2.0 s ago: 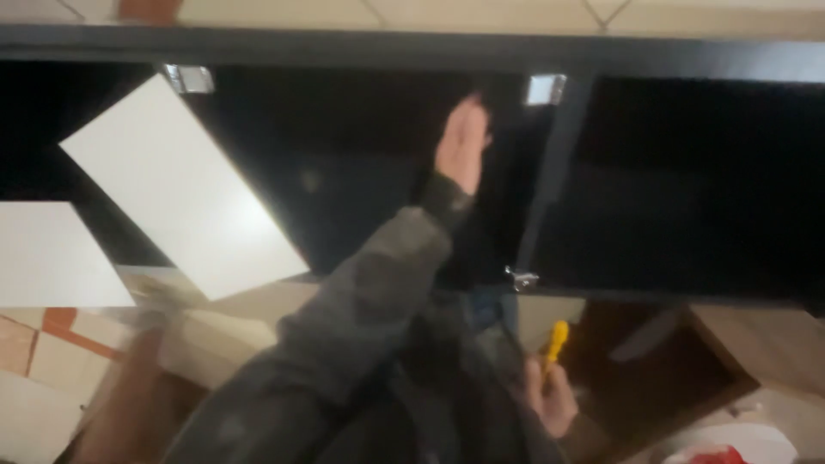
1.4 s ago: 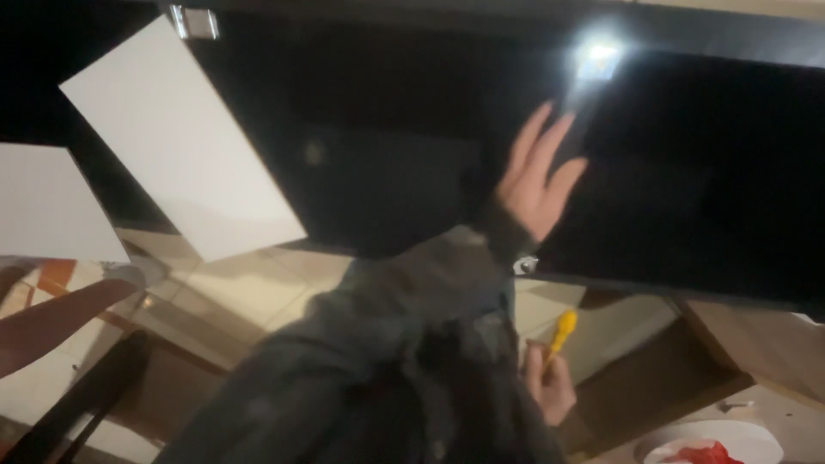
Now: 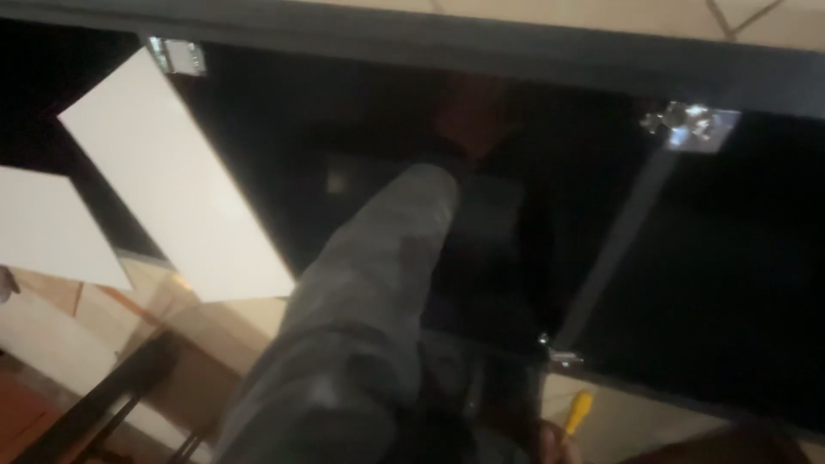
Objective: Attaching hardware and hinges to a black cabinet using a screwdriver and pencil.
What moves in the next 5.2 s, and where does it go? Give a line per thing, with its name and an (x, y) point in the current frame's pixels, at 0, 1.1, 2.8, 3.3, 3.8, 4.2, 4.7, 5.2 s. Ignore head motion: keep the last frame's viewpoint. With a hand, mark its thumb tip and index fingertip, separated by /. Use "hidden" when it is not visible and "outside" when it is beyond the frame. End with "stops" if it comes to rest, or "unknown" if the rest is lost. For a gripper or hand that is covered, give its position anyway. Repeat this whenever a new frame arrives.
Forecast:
yellow screwdriver: (574, 421) hidden (559, 398) (561, 390) (562, 382) (554, 380) (549, 385) (567, 440)
left hand: (504, 116)/(511, 77) (346, 160)/(320, 162) (337, 206)/(326, 199) (285, 163)/(294, 174) (327, 188)/(310, 188) (327, 199)/(312, 200) (333, 187)/(324, 187) (429, 209)/(440, 200)

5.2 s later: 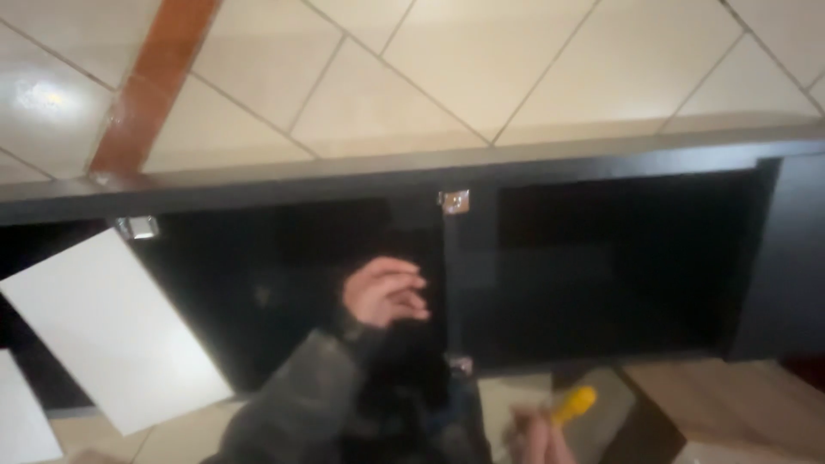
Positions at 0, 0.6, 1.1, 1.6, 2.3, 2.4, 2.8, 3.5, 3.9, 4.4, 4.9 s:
yellow screwdriver: (526, 424) outside outside (523, 440) (642, 444) (659, 436) (624, 424) (572, 411) (574, 408) (574, 397) (561, 379)
small screw: hidden hidden (374, 309) (393, 307) hidden hidden hidden (457, 279) (449, 283) hidden hidden
left hand: (400, 275)/(406, 269) (380, 297)/(386, 283) (352, 301)/(358, 291) (359, 301)/(368, 305) (396, 288)/(405, 283) (399, 292)/(404, 283) (440, 322)/(446, 316) (451, 291)/(453, 274) (450, 291)/(450, 271) (445, 293)/(458, 280) (441, 285)/(458, 271)

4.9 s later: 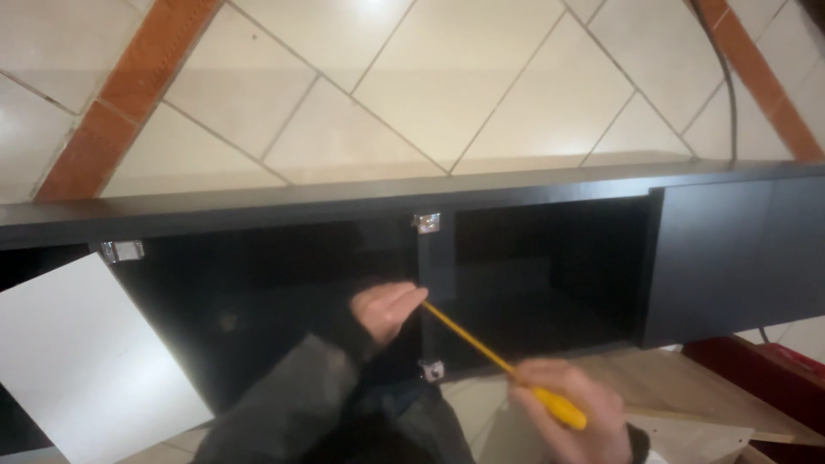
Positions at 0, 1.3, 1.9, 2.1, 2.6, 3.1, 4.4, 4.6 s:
yellow screwdriver: (511, 370) (519, 266) (522, 252) (522, 250) (521, 239) (514, 258) (532, 252) (521, 256)
left hand: (408, 302)/(422, 289) (431, 233)/(432, 221) (432, 231)/(431, 221) (431, 232)/(429, 215) (433, 233)/(431, 219) stops
right hand: (521, 391)/(531, 373) (533, 279)/(541, 262) (530, 263)/(542, 254) (539, 266)/(558, 246) (546, 241)/(551, 241) (544, 285)/(519, 255) (540, 242)/(560, 246) (533, 264)/(557, 259)

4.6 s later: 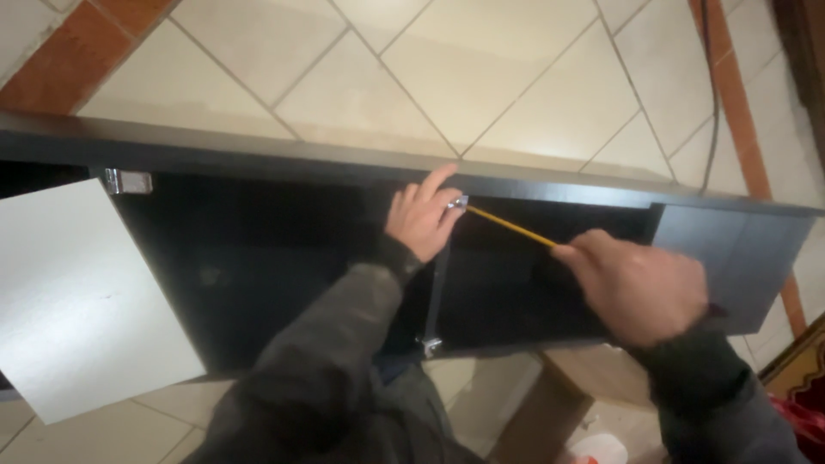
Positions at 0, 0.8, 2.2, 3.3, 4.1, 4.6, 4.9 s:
yellow screwdriver: (554, 246) (494, 445) (499, 416) (541, 420) (469, 450) (478, 431) (476, 436)
left hand: (459, 212)/(458, 200) (438, 365)/(448, 347) (437, 346)/(436, 347) (445, 355)/(451, 340) (420, 372)/(425, 348) stops
right hand: (569, 256)/(588, 254) outside/(511, 458) (513, 445)/(505, 416) (543, 450)/(549, 432) outside/(481, 457) outside/(481, 424) outside/(482, 434)

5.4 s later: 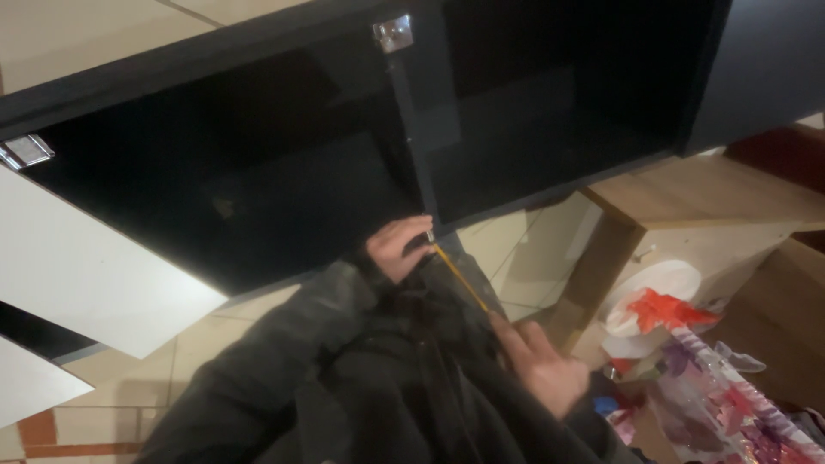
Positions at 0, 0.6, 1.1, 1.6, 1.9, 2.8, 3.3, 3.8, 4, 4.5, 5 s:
yellow screwdriver: (487, 311) (491, 313) (526, 303) (466, 217) (491, 227) (593, 369) (400, 343) (369, 340) (351, 354) (423, 311) (471, 249)
white rectangular panel: (75, 262) (75, 262) (75, 262) (75, 262) (75, 262) (75, 262) (75, 262) (104, 199) (145, 235) (272, 167) (286, 146)
left hand: (428, 251)/(428, 225) (435, 253)/(430, 225) (434, 245)/(429, 223) (437, 244)/(436, 226) (443, 247)/(442, 236) (401, 279)/(399, 278) (160, 322)/(175, 295) (139, 322)/(142, 303) (187, 361)/(188, 341) (269, 306)/(266, 284) (284, 290)/(279, 265)
right hand: (499, 351)/(494, 313) (503, 358)/(500, 317) (537, 367)/(537, 324) (442, 249)/(449, 233) (477, 250)/(480, 246) (576, 375)/(595, 378) (399, 358)/(410, 346) (369, 359)/(377, 342) (349, 370)/(353, 354) (406, 328)/(406, 313) (444, 271)/(447, 254)

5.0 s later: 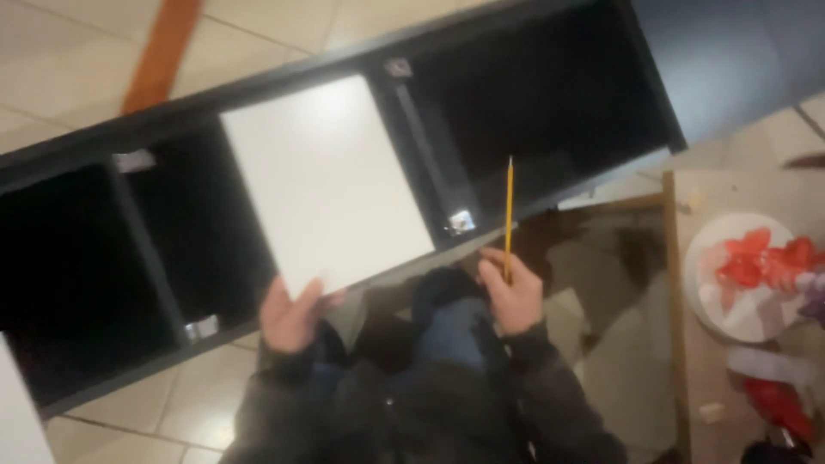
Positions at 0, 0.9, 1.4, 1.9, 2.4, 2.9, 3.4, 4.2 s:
yellow screwdriver: (508, 235) (551, 206) (591, 111) (603, 105) (584, 101) (582, 102) (583, 108) (566, 110)
white rectangular panel: (330, 184) (420, 169) (509, 87) (515, 114) (497, 110) (496, 112) (495, 117) (481, 125)
left hand: (314, 282)/(312, 261) (403, 290)/(406, 268) (483, 225)/(488, 198) (442, 219)/(438, 211) (430, 217)/(427, 209) (429, 213)/(426, 206) (427, 215)/(425, 208) (460, 241)/(450, 213)
right hand: (485, 265)/(485, 253) (525, 243)/(523, 236) (582, 129)/(577, 143) (588, 124)/(591, 136) (570, 125)/(574, 132) (570, 126)/(574, 132) (572, 133)/(570, 141) (553, 133)/(556, 144)

